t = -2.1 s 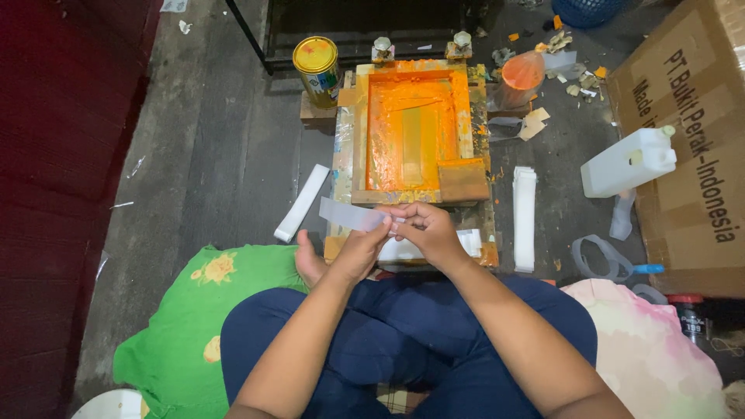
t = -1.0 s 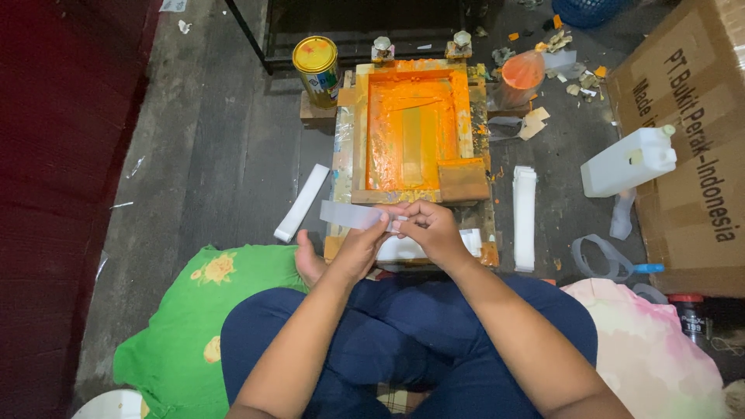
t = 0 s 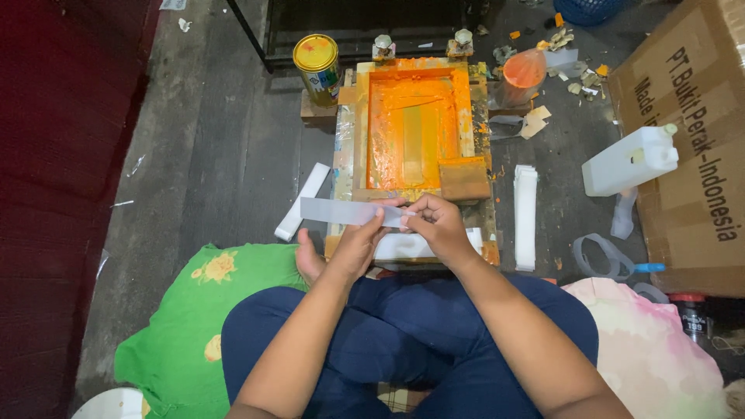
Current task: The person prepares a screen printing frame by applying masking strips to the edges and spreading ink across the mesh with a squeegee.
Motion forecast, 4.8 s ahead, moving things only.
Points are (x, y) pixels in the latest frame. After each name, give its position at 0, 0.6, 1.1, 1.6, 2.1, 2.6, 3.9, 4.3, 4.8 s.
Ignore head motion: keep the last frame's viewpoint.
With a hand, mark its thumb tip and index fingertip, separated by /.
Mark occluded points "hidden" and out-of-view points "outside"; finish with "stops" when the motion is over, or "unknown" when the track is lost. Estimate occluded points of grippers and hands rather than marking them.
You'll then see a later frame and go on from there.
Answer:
translucent plastic strip: (355, 213) (357, 212) (361, 212) (364, 212) (370, 210) (377, 209) (396, 223) (400, 228) (417, 238)
left hand: (386, 206)/(399, 200) (383, 205)/(396, 197) (381, 206)/(394, 197) (378, 205)/(390, 194) (376, 204)/(389, 193) (374, 203)/(385, 191) (337, 228)/(339, 213) (340, 233)/(341, 221) (352, 233)/(354, 232)
right hand: (401, 220)/(401, 213) (404, 219)/(405, 212) (407, 218)/(407, 210) (412, 213)/(412, 206) (419, 210)/(420, 202) (429, 205)/(429, 198) (444, 220)/(445, 211) (438, 231)/(433, 221) (404, 239)/(396, 226)

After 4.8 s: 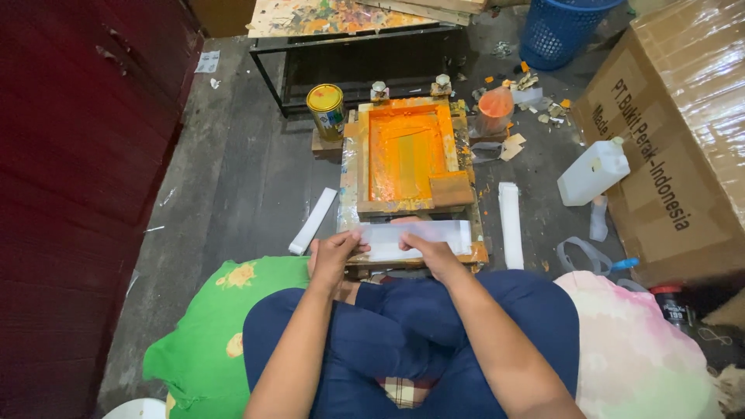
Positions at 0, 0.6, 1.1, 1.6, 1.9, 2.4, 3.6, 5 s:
translucent plastic strip: (413, 234) (428, 234) (426, 233) (418, 221) (407, 217) (394, 208) (391, 208) (382, 210)
left hand: (358, 232)/(360, 233) (375, 235)/(376, 240) (381, 236)/(381, 248) (370, 220)/(370, 230) (358, 221)/(357, 231) (344, 214)/(345, 215) (342, 219)/(339, 217) (333, 218)/(323, 203)
right hand: (402, 234)/(395, 225) (383, 235)/(379, 226) (385, 236)/(380, 229) (404, 224)/(398, 215) (424, 223)/(421, 216) (432, 202)/(431, 197) (440, 203)/(436, 198) (422, 212)/(425, 204)

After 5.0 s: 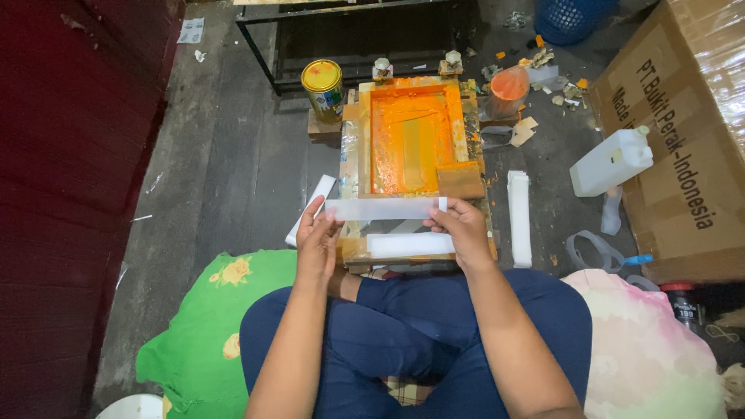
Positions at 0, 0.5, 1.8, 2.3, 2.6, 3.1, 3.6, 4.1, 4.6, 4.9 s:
translucent plastic strip: (385, 208) (371, 219) (359, 233) (363, 228) (371, 223) (386, 219) (398, 216) (406, 217) (420, 216) (425, 216)
left hand: (332, 216)/(322, 200) (353, 223)/(351, 201) (385, 227)/(394, 217) (375, 224)/(381, 214) (368, 221)/(374, 212) stops
right hand: (430, 211)/(432, 201) (417, 219)/(418, 215) (391, 240)/(396, 242) (409, 226)/(411, 228) (417, 218)/(418, 220) (432, 210)/(433, 214) (445, 206)/(445, 210) (446, 207)/(443, 206) (447, 204)/(445, 203) (430, 209)/(429, 205)

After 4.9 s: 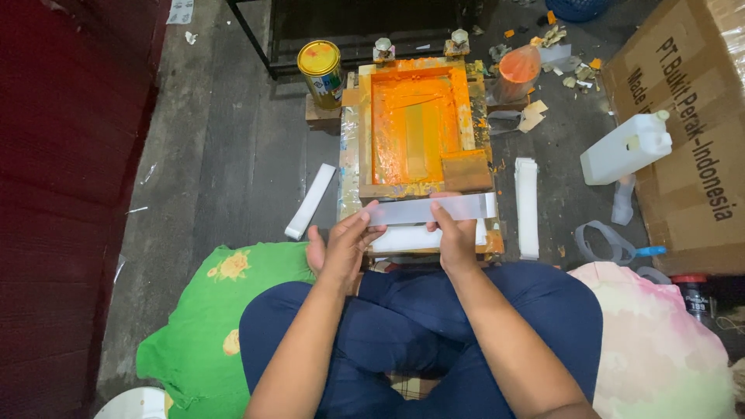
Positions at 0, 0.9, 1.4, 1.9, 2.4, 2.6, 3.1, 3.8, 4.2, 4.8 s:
translucent plastic strip: (430, 209) (446, 231) (444, 222) (424, 218) (401, 213) (389, 212) (376, 213) (373, 204) (373, 203) (365, 199)
left hand: (368, 215)/(373, 203) (391, 228)/(395, 229) (388, 223)/(391, 229) (364, 215)/(367, 220) (343, 207)/(350, 213) (334, 208)/(341, 212) (322, 207)/(329, 209) (343, 203)/(348, 197) (366, 211)/(370, 207) (359, 208)/(365, 210)
right hand: (434, 202)/(433, 198) (393, 229)/(392, 220) (406, 222)/(405, 213) (417, 215)/(416, 206) (418, 212)/(417, 204) (419, 213)/(419, 203) (421, 212)/(417, 205) (423, 210)/(420, 203) (425, 209)/(422, 203) (409, 217)/(408, 212)

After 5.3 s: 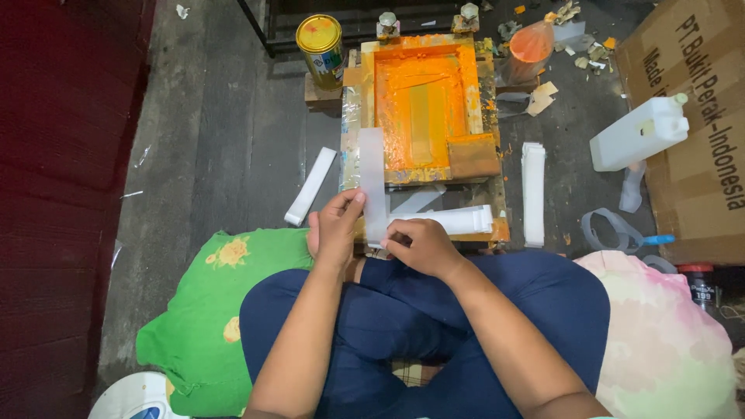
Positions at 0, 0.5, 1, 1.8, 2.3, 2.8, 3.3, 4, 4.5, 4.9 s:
translucent plastic strip: (372, 187) (380, 184) (384, 184) (390, 187) (405, 216) (410, 199) (421, 158) (419, 149) stops
orange-inked wooden screen printing frame: (421, 111) (421, 111) (421, 111) (421, 111) (421, 105) (427, 73) (436, 68) (424, 71) stops
wooden squeegee: (474, 156) (474, 156) (474, 156) (474, 156) (473, 150) (490, 81) (496, 76) (491, 80) stops
left hand: (361, 195)/(363, 191) (370, 198)/(371, 191) (378, 203)/(378, 193) (380, 204)/(381, 195) (392, 226)/(395, 218) (405, 202)/(401, 196) (429, 214)/(425, 203) (440, 212)/(420, 188) stops
right hand: (388, 244)/(386, 245) (391, 235)/(393, 236) (402, 231)/(397, 226) (455, 192)/(447, 139) (458, 174)/(455, 143) (467, 122)/(476, 86) (467, 116)/(477, 82) (469, 121)/(478, 87) stops

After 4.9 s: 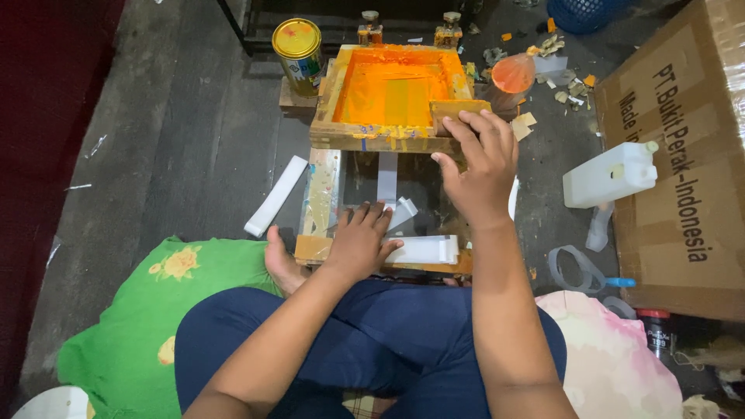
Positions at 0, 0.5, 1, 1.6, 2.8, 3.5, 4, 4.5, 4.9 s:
translucent plastic strip: (388, 175) (386, 198) hidden hidden hidden hidden hidden hidden hidden
orange-inked wooden screen printing frame: (395, 95) (394, 116) (397, 132) stops
wooden squeegee: (461, 115) (451, 159) (438, 185) (436, 202) (398, 183) (396, 148) (394, 159) (392, 182) (393, 170)
left hand: (401, 242)/(389, 213) (370, 244)/(371, 206) (366, 225)/(351, 190) (356, 244)/(336, 204) (348, 227)/(335, 188) (352, 216)/(337, 175) (352, 217)/(338, 177) (351, 230)/(337, 187) (352, 223)/(338, 182)
right hand: (436, 154)/(447, 122) (433, 190)/(434, 148) (422, 216)/(416, 167) (436, 217)/(434, 213) (404, 193)/(389, 179) (402, 163)/(395, 144) (403, 173)/(393, 151) (403, 190)/(387, 177) (394, 178)/(386, 166)

